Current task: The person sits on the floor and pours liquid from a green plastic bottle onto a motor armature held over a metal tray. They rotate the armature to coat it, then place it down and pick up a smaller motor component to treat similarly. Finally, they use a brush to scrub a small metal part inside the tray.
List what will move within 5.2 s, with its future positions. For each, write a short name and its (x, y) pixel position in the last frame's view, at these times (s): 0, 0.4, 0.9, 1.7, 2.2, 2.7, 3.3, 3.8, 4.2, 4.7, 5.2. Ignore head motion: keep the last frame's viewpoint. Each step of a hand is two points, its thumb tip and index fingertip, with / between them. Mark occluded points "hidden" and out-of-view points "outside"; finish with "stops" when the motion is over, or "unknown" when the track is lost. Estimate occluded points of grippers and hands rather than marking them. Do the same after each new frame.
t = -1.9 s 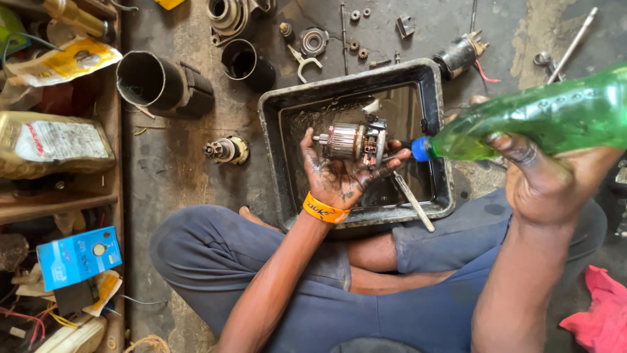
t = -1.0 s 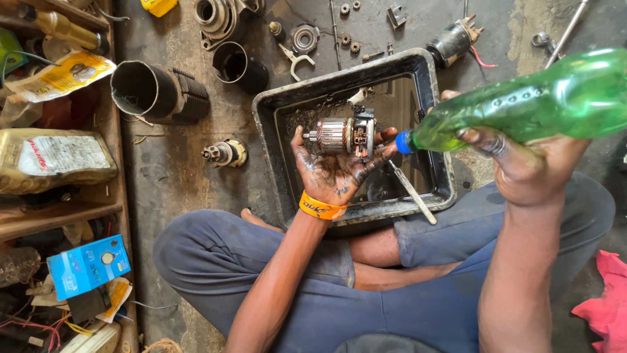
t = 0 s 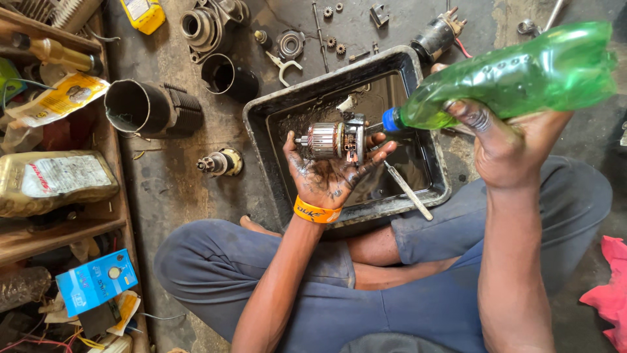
green plastic bottle with blue cap: (509, 83) (528, 81) (514, 105) (499, 118) (487, 115) (477, 110) (479, 115) (477, 113) (482, 109) (488, 80) (500, 95)
motor armature with copper windings: (331, 140) (354, 137) (364, 152) (370, 152) (369, 153) (367, 155) (359, 147) (347, 138) (353, 143) (342, 142) (331, 143)
left hand: (285, 131)/(357, 120) (321, 136)/(352, 119) (388, 182)/(359, 129) (385, 174)/(382, 146) (390, 180)/(374, 138) (390, 185)/(353, 123) (389, 180)/(335, 114) (381, 162)/(324, 111) (359, 143)/(350, 126) (316, 131)/(337, 129) (297, 130)/(331, 130)
right hand: (460, 97)/(484, 73) (490, 92)/(523, 64) (514, 125)/(520, 93) (492, 142)/(504, 108) (469, 129)/(470, 106) (444, 122)/(460, 99) (451, 131)/(464, 116) (451, 130)/(462, 104) (453, 131)/(465, 112) (472, 93)/(489, 61) (470, 104)/(501, 56)

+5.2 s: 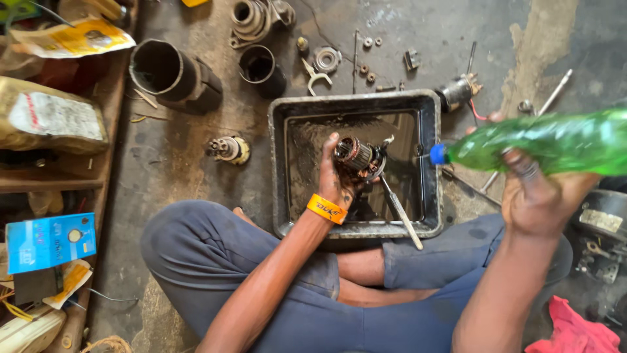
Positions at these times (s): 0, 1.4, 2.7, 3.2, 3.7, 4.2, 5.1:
green plastic bottle with blue cap: (541, 145) (478, 292) (511, 279) outside (569, 131) (532, 152) (534, 139)
motor armature with copper windings: (359, 157) (350, 172) (370, 172) (384, 166) (380, 144) (360, 162) (347, 155)
left hand: (333, 136)/(360, 145) (330, 147)/(356, 154) (370, 159)/(374, 151) (413, 204)/(366, 123) (407, 173)/(362, 115) (344, 140)/(364, 149) (308, 137)/(363, 146)
right hand: (518, 146)/(546, 118) (493, 293)/(486, 267) (536, 284)/(513, 262) outside (520, 132)/(553, 108) (487, 155)/(514, 127) (493, 141)/(544, 114)

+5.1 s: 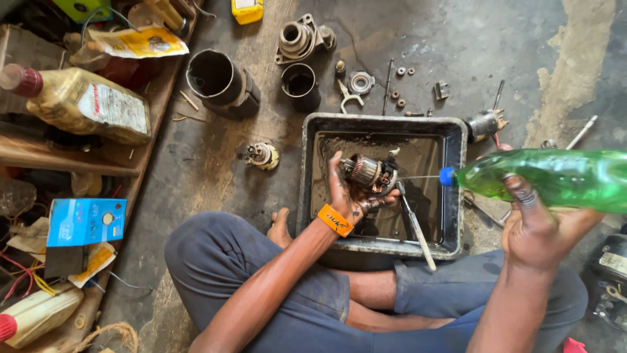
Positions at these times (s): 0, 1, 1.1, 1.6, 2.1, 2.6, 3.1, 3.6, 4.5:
green plastic bottle with blue cap: (549, 178) (542, 172) (540, 171) (536, 169) (539, 180) (549, 174) (557, 184) (586, 190) (573, 191)
motor armature with copper windings: (369, 174) (368, 172) (369, 171) (379, 176) (387, 178) (402, 190) (416, 206) stops
left hand: (335, 153)/(385, 167) (330, 153)/(391, 166) (332, 152)/(391, 165) (370, 162)/(384, 167) (406, 211)/(365, 146) (407, 223)/(395, 157) (415, 237)/(428, 200) (418, 240)/(431, 200) (419, 237)/(435, 204)
right hand: (509, 176)/(560, 157) (511, 170)/(537, 153) (509, 173)/(537, 153) (498, 171)/(519, 154) (504, 180)/(530, 162) (512, 174)/(544, 158) (518, 185)/(546, 167) (545, 187)/(579, 170) (531, 192)/(558, 177)

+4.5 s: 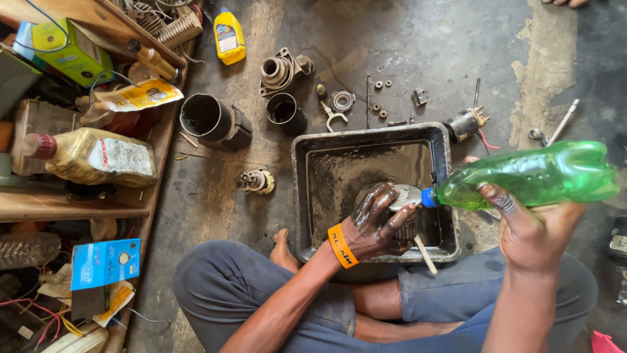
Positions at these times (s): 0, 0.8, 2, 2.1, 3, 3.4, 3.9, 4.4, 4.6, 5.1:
green plastic bottle with blue cap: (527, 178) (529, 175) (520, 168) (517, 173) (504, 178) (507, 173) (497, 179) (508, 189) (506, 190) (529, 187)
motor armature with copper windings: (404, 211) (394, 205) (369, 198) (364, 194) (366, 191) (372, 200) (376, 202) (386, 197) (387, 200) (396, 210)
left hand: (409, 239)/(414, 206) (411, 242)/(380, 177) (354, 177)/(374, 189) (348, 173)/(374, 187) (342, 170)/(372, 180) (364, 180)/(379, 187) (375, 184)/(383, 196) (407, 230)/(371, 168) (403, 232)/(379, 175) (403, 238)/(404, 208)
right hand: (489, 185)/(512, 167) (491, 180)/(535, 149) (490, 178)/(550, 149) (489, 178)/(550, 150) (479, 183)/(533, 156) (482, 179)/(535, 158) (470, 179)/(519, 158) (482, 188)/(524, 164) (483, 192)/(544, 160) (502, 192)/(560, 169)

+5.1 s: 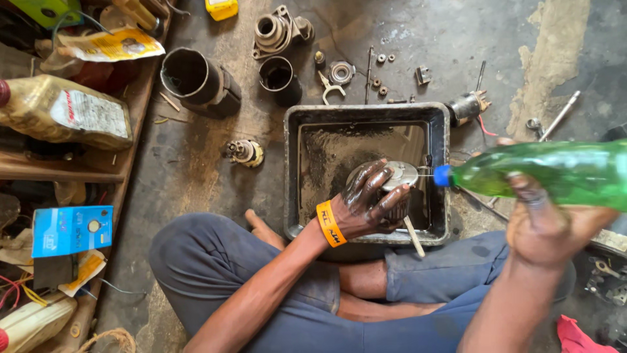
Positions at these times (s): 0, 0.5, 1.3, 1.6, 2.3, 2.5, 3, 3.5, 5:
green plastic bottle with blue cap: (547, 174) (545, 139) (530, 129) (524, 132) (521, 130) (525, 126) (528, 132) (535, 131) (575, 123)
motor armature with copper windings: (396, 189) (380, 168) (359, 150) (332, 158) (338, 160) (349, 162) (345, 170) (342, 162) (348, 23)
left hand: (399, 218)/(405, 187) (393, 200)/(397, 165) (381, 185)/(379, 167) (369, 196)/(311, 130) (347, 146)/(348, 149) (328, 144)/(348, 148) (347, 154)/(349, 157) (356, 158)/(340, 147) (387, 20)/outside
right hand: (517, 177)/(583, 155) (517, 144)/(529, 133) (540, 124)/(517, 119) (535, 128)/(514, 120) (531, 127)/(513, 117) (536, 125)/(519, 120) (542, 132)/(532, 130) (543, 134)/(534, 131) (593, 126)/(576, 115)

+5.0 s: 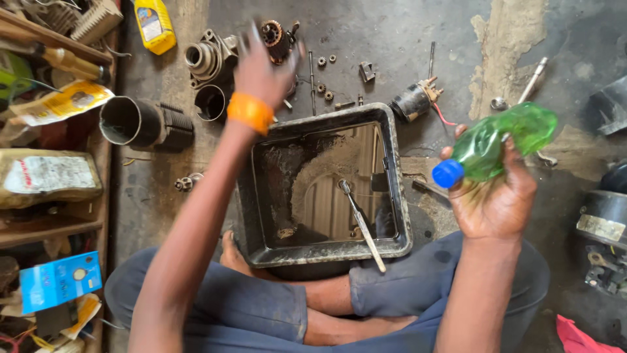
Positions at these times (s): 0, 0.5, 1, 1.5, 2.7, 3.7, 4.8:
green plastic bottle with blue cap: (498, 141) (541, 157) (571, 169) (525, 161) (377, 224) (377, 228) (418, 214)
small black cylindrical solenoid: (415, 100) (415, 100) (393, 140) (365, 190) (333, 209) (334, 219) (341, 218)
left hand: (301, 52)/(246, 21) (413, 154)/(406, 128) (411, 102)/(406, 100) (376, 200)/(372, 176) (316, 189)/(341, 185) (326, 193)/(347, 193) (332, 204)/(347, 195)
right hand: (515, 145)/(499, 131) (564, 155)/(532, 145) (596, 166)/(565, 149) (545, 154)/(512, 145) (343, 223)/(380, 193) (348, 221)/(375, 197) (388, 215)/(426, 186)

